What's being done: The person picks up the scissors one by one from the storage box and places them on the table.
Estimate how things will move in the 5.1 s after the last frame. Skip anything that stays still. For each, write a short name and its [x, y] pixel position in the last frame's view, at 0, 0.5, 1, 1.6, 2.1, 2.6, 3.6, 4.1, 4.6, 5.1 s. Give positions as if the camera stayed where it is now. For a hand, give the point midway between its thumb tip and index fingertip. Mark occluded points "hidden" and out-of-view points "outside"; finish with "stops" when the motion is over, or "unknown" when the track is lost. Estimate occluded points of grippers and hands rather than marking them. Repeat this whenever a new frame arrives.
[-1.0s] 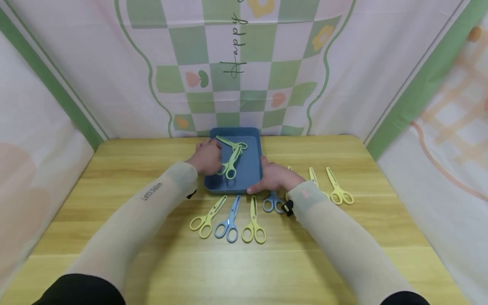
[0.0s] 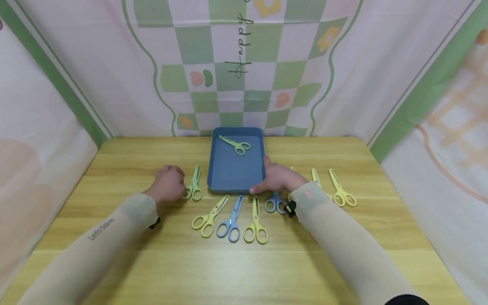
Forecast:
light green scissors: [194, 186] [202, 190] [204, 189] stops
light green scissors: [236, 145] [236, 145] [236, 145] [236, 145] [236, 145] [236, 148] [242, 157] [241, 158] [211, 152] [177, 182]
left hand: [193, 190] [200, 198] [204, 195] [233, 156] [256, 155] [254, 163] [244, 156] [242, 156] [208, 159] [176, 188]

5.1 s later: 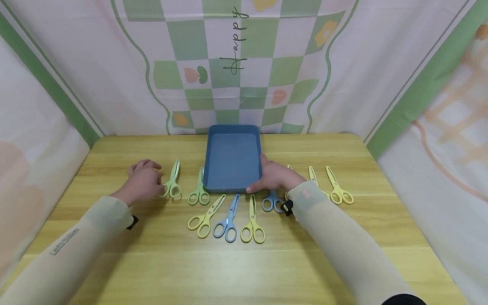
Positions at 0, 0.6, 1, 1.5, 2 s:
left hand: [171, 189] [176, 195] stops

